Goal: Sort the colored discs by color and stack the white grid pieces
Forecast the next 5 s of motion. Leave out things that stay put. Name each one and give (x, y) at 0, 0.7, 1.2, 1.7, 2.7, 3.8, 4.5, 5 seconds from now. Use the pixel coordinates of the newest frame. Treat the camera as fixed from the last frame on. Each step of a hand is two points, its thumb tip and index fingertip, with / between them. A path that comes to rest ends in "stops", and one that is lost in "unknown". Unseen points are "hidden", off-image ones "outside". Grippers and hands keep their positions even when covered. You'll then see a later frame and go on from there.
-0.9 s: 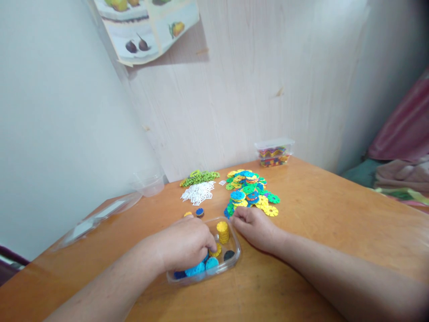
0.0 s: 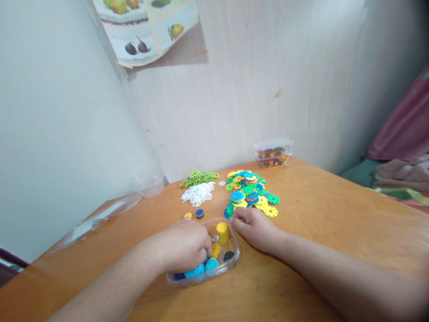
yellow notched disc: (188, 216) (188, 216) (188, 216) (187, 216) (208, 231) (216, 249) stops
left hand: (199, 252)/(201, 267) (199, 253)/(204, 270) (185, 212)/(187, 212) (190, 222)/(188, 220) (204, 235)/(206, 232) (192, 218)/(198, 218) (191, 221)/(189, 219) (186, 218)/(185, 216)

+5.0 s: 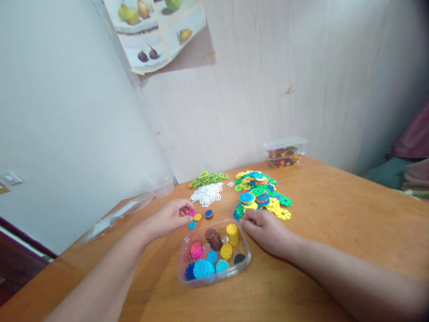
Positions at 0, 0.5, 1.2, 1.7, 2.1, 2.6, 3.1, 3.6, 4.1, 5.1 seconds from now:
pink notched disc: (192, 213) (195, 242) (196, 249) stops
yellow notched disc: (198, 216) (198, 216) (198, 216) (198, 217) (194, 212) (218, 234) (226, 250) (226, 250) (226, 250) hidden
yellow notched disc: hidden hidden hidden hidden (198, 217) (198, 217) (198, 217) (198, 217) (198, 216) (224, 244)
left hand: (196, 219)/(195, 216) (192, 248)/(199, 241) (191, 222)/(194, 218) (198, 221)/(198, 218) (196, 217)/(196, 213) (217, 239)/(219, 235) (220, 244)/(223, 241) (200, 218)/(200, 216) (199, 218)/(198, 219) (224, 250)/(222, 248)

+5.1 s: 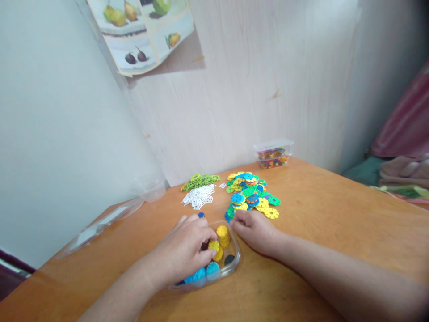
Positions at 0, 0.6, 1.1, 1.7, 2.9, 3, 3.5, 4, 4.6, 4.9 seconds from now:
yellow notched disc: (214, 246) (217, 254) stops
left hand: (214, 252)/(212, 251) (196, 231)/(202, 230) (208, 256)/(204, 257) (210, 254)/(209, 256) (200, 226)/(202, 230) (191, 217)/(193, 220) (189, 223)/(187, 219) stops

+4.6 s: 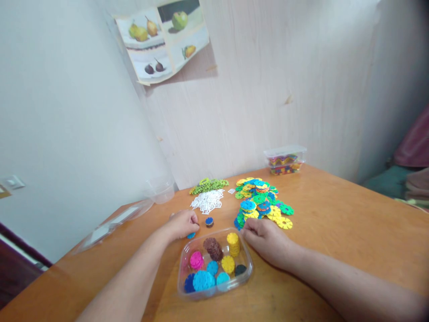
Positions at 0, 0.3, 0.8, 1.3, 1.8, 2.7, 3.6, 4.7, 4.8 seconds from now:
brown notched disc: (197, 227) (196, 227) (192, 218) (207, 237) (198, 230) (211, 223) (211, 226) (212, 266) (212, 267)
left hand: (196, 228)/(196, 226) (197, 228)/(195, 224) (190, 216)/(189, 214) (199, 233)/(202, 231) (192, 227)/(192, 226) (196, 230)/(198, 237) (198, 235)/(200, 239) (191, 229)/(195, 230) (191, 229)/(195, 230)
right hand: (247, 233)/(249, 241) (247, 233)/(248, 241) (246, 231)/(250, 241) (241, 222)/(238, 219) (197, 231)/(193, 226) (213, 227)/(212, 225) (216, 229)/(211, 227) (216, 263)/(217, 262) (216, 265)/(217, 264)

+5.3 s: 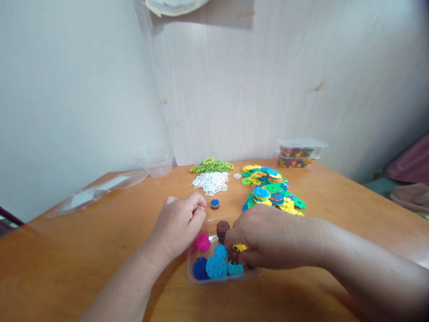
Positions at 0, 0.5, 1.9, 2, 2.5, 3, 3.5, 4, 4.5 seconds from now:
dark blue notched disc: (214, 202) (214, 202) (214, 202) (214, 202) (214, 202) (214, 203) (210, 201) (198, 251) (198, 255)
left hand: (201, 209)/(205, 210) (201, 210)/(205, 209) (198, 208)/(202, 209) (197, 207)/(201, 208) (188, 204)/(192, 205) stops
right hand: (244, 258)/(244, 259) (250, 265)/(237, 265) (231, 232)/(231, 240) (232, 229)/(231, 237) (233, 199)/(227, 199) (216, 209)/(214, 200) (216, 209)/(211, 202) (205, 267)/(198, 252) (202, 270)/(198, 255)

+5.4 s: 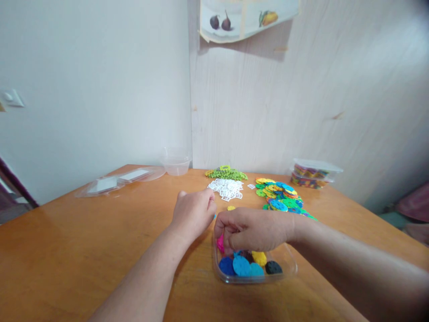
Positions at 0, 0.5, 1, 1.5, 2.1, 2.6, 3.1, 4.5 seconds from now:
yellow notched disc: (231, 207) (231, 207) (230, 209) (257, 230) (254, 251) (253, 251) (254, 253) (259, 254)
right hand: (234, 244)/(221, 243) (238, 203)/(231, 203) (233, 214)/(230, 207) (267, 236)/(255, 227) (270, 239)/(259, 233) (271, 255)/(264, 259) (271, 256)/(256, 259) (272, 256)/(255, 257)

